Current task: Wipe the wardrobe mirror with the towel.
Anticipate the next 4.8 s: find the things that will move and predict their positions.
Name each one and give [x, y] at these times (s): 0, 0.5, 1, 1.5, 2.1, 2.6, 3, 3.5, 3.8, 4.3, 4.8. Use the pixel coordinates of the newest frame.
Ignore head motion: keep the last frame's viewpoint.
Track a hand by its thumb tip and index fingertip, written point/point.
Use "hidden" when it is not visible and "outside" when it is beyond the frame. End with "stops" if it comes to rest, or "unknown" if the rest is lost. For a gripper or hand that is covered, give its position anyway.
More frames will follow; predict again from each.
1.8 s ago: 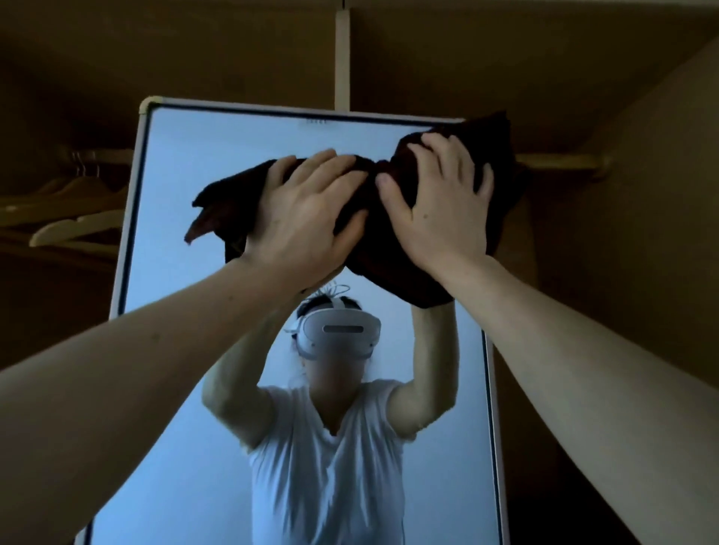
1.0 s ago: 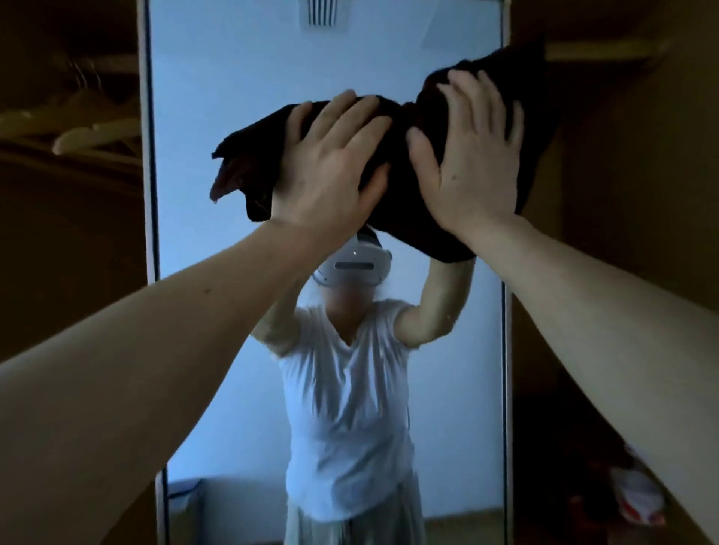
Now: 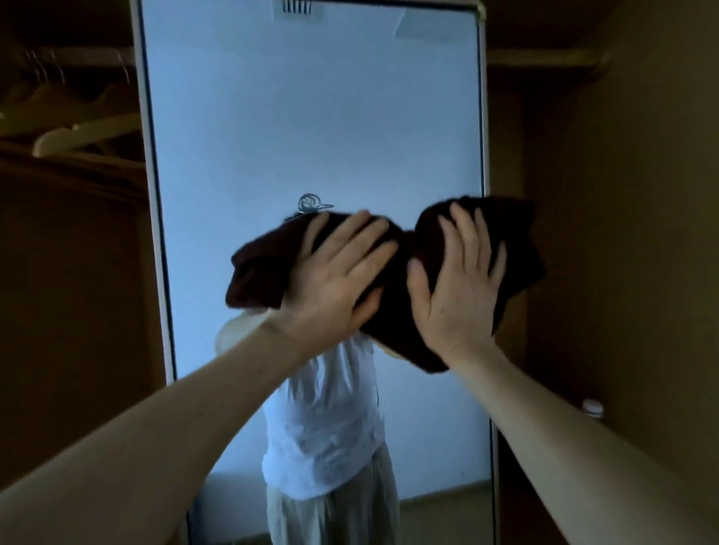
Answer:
dark brown towel: [399, 279] [399, 202] [396, 255] [370, 280] [373, 190] [364, 276] [356, 275] [358, 185] [369, 241] [380, 187] [395, 355]
left hand: [378, 275]/[384, 239] [379, 195]/[379, 157] [366, 258]/[380, 218] [347, 281]/[354, 240] [353, 193]/[351, 149] [323, 215]/[332, 200] [282, 170]/[273, 171] [336, 180]/[325, 128] [347, 246]/[334, 188] [362, 200]/[355, 140] [377, 370]/[390, 317]
right hand: [415, 255]/[439, 220] [416, 165]/[444, 126] [407, 238]/[445, 193] [380, 260]/[410, 217] [389, 164]/[424, 120] [384, 268]/[411, 216] [384, 266]/[413, 216] [376, 163]/[418, 104] [388, 225]/[417, 168] [398, 179]/[422, 123] [408, 360]/[424, 306]

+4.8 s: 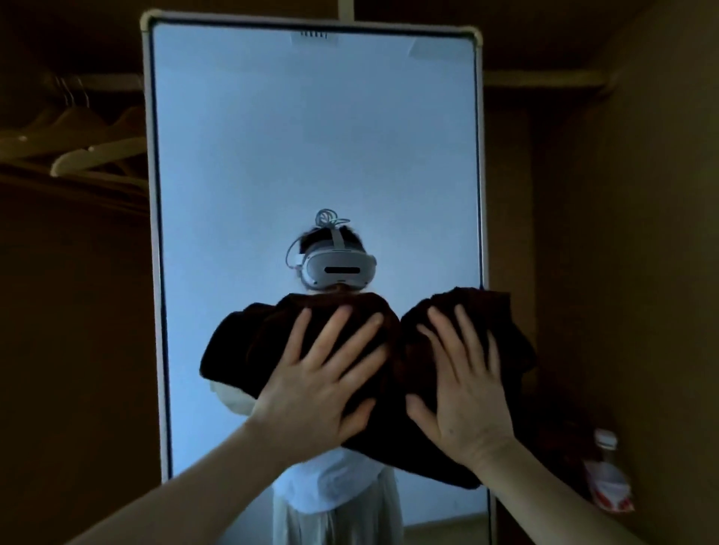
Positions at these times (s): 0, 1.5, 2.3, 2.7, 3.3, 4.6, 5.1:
dark brown towel: [388, 376] [401, 350] [408, 326] [373, 288] [337, 227] [335, 365] [335, 296]
left hand: [369, 391]/[382, 338] [385, 358]/[392, 306] [386, 335]/[392, 283] [358, 298]/[349, 243] [316, 243]/[305, 191] [311, 388]/[316, 339] [320, 340]/[302, 283]
right hand: [401, 382]/[419, 327] [422, 355]/[439, 298] [432, 330]/[442, 271] [388, 273]/[414, 221] [351, 216]/[370, 159] [349, 370]/[345, 306] [344, 289]/[348, 220]

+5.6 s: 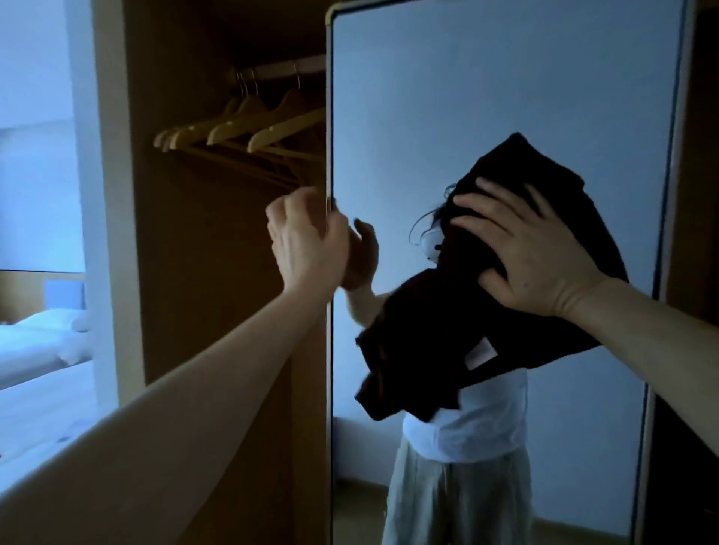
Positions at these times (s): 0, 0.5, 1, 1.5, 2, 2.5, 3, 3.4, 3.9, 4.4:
dark brown towel: [483, 287] [379, 263] [370, 240] [365, 378] [392, 220] [400, 345] [441, 258] [480, 242] [539, 238] [542, 227]
framed full-length mirror: [492, 326] [475, 319] [467, 321] [473, 314] [470, 311] [486, 321] [511, 324] [503, 324] [487, 315] [477, 318]
left hand: [334, 207]/[314, 187] [312, 215]/[341, 249] [310, 207]/[343, 237] [306, 209]/[339, 252] [307, 209]/[342, 245] [368, 245]/[352, 259] [401, 275]/[399, 243] [437, 258]/[433, 219] [486, 249]/[495, 208] [498, 199]/[495, 182]
right hand: [479, 269]/[456, 221] [366, 244]/[367, 190] [339, 217]/[328, 176] [350, 371]/[334, 310] [368, 196]/[375, 140] [381, 335]/[359, 282] [399, 233]/[413, 203] [441, 213]/[450, 182] [510, 203]/[519, 158] [547, 200]/[569, 148]

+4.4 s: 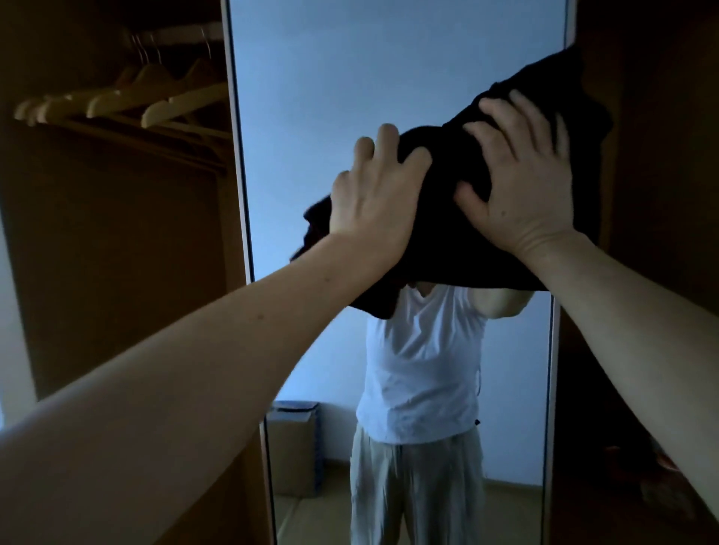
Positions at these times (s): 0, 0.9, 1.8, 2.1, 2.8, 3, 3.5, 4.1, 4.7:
dark brown towel: [455, 202] [468, 260] [467, 372] [469, 247] [464, 342] [468, 348] [446, 471] [450, 352] [454, 279]
framed full-length mirror: [404, 298] [386, 289] stops
left hand: [411, 174]/[409, 157] [449, 272]/[445, 220] [442, 377]/[456, 331] [448, 265]/[451, 212] [444, 352]/[448, 302] [449, 364]/[449, 316] [428, 479]/[435, 436] [432, 364]/[427, 317] [436, 299]/[431, 247]
right hand: [458, 174]/[477, 122] [487, 238]/[510, 193] [491, 361]/[500, 313] [494, 230]/[509, 180] [477, 329]/[502, 287] [475, 340]/[493, 295] [454, 466]/[467, 419] [456, 347]/[475, 301] [465, 271]/[477, 219]

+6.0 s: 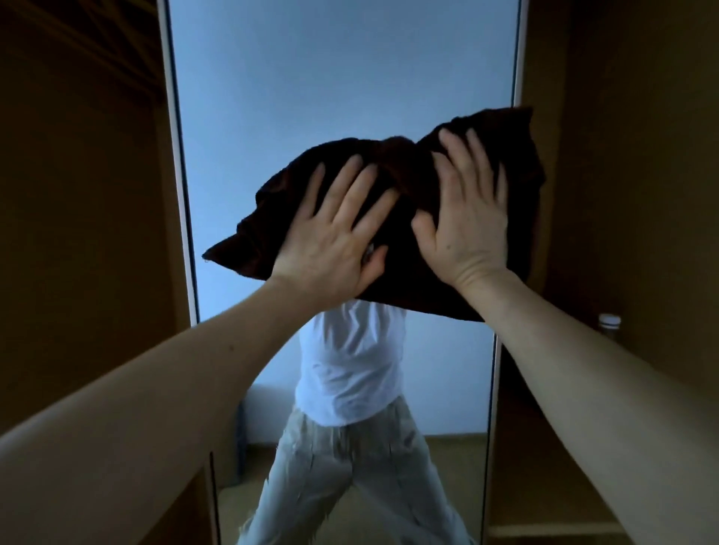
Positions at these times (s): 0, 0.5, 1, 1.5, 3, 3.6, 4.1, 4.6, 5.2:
dark brown towel: [399, 222] [402, 266] [394, 313] [394, 174] [377, 135] [364, 302] [281, 313] [274, 325] [251, 407]
framed full-length mirror: [348, 236] [348, 236] [348, 236] [348, 236] [348, 236] [348, 236] [374, 234] [374, 221] [366, 231]
left hand: [381, 238]/[383, 181] [378, 279]/[389, 225] [370, 324]/[379, 276] [370, 192]/[374, 133] [347, 171]/[348, 106] [231, 277]/[214, 249] [157, 265]/[219, 295] [173, 269]/[214, 291] [169, 270]/[211, 294]
right hand: [420, 208]/[435, 157] [419, 257]/[429, 205] [410, 306]/[426, 256] [420, 154]/[430, 103] [387, 104]/[410, 45] [357, 277]/[359, 219] [239, 292]/[227, 230] [235, 305]/[203, 273] [228, 412]/[200, 356]

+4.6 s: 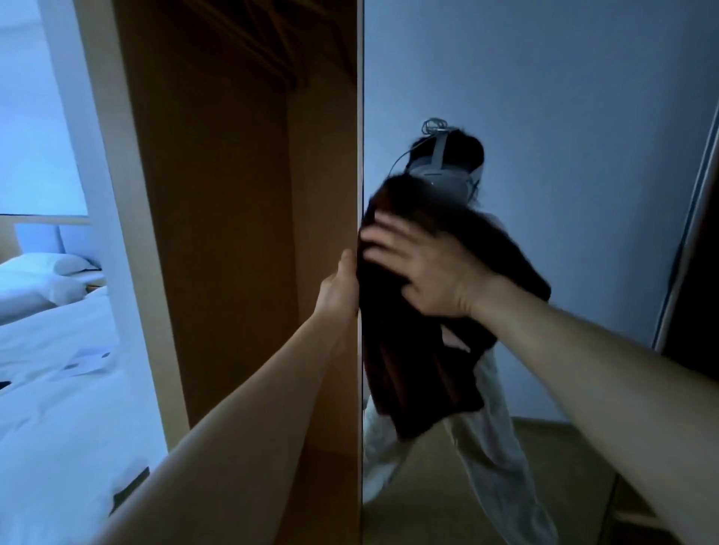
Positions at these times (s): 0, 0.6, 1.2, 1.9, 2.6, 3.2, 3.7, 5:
dark brown towel: [433, 303] [403, 368] [445, 277] [460, 213] [485, 351] [532, 405] [557, 246] [554, 275]
framed full-length mirror: [519, 208] [513, 222] [508, 223] [516, 216] [518, 263] stops
left hand: [350, 250]/[372, 269] [346, 251]/[371, 271] [344, 250]/[370, 278] [360, 252]/[377, 264] [414, 308]/[382, 277] [506, 403]/[521, 378] [514, 222]/[528, 193] [506, 254]/[528, 227]
right hand: [403, 284]/[369, 254] [385, 370]/[361, 322] [416, 267]/[409, 204] [431, 210]/[411, 154] [463, 357]/[431, 321] [546, 402]/[555, 352] [565, 232]/[589, 174] [577, 269]/[575, 214]

